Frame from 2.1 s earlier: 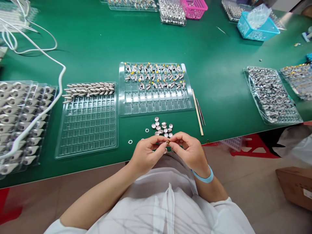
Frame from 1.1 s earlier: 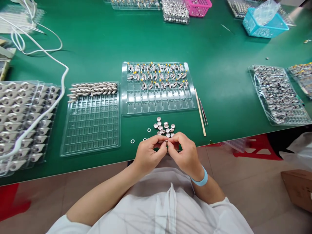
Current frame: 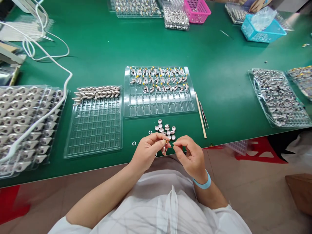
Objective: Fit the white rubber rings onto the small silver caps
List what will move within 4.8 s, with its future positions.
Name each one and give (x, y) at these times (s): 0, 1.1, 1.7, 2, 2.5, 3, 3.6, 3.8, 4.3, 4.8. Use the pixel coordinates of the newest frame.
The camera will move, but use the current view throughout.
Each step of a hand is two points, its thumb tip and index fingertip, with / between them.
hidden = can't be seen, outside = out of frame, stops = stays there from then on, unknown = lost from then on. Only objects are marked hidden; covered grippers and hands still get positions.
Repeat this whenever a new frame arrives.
small silver cap: (165, 143) (170, 143) (172, 144) (173, 145) (171, 149) (170, 146) (171, 148) stops
left hand: (166, 141)/(168, 142) (172, 141)/(173, 139) (173, 146)/(172, 145) (172, 145)/(174, 147) (172, 144)/(169, 145) (170, 149)/(171, 144) (165, 149)/(173, 146) (167, 151)/(175, 147) (165, 152)/(175, 150) (165, 152)/(173, 150)
right hand: (177, 148)/(175, 147) (171, 154)/(169, 149) (175, 147)/(174, 143) (176, 148)/(173, 143) (174, 151)/(171, 147) stops

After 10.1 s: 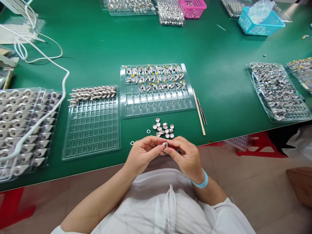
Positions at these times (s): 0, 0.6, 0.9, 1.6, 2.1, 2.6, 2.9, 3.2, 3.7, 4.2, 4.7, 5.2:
left hand: (166, 146)/(166, 143) (164, 145)/(165, 142) (164, 147)/(166, 144) (165, 151)/(165, 149) (165, 149)/(164, 146) (167, 153)/(164, 149) (166, 148)/(164, 146) (165, 148)/(164, 144) (164, 146)/(164, 144) (160, 147)/(162, 144) (163, 145)/(164, 142) (164, 144)/(166, 139)

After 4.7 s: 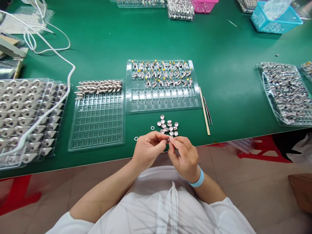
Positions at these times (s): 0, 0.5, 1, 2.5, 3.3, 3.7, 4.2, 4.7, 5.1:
small silver cap: (168, 140) (169, 138) (168, 139) (171, 141) (171, 145) stops
left hand: (168, 142)/(169, 139) (168, 141)/(170, 136) (165, 141)/(168, 139) (170, 144)/(170, 141) (165, 147)/(173, 146) stops

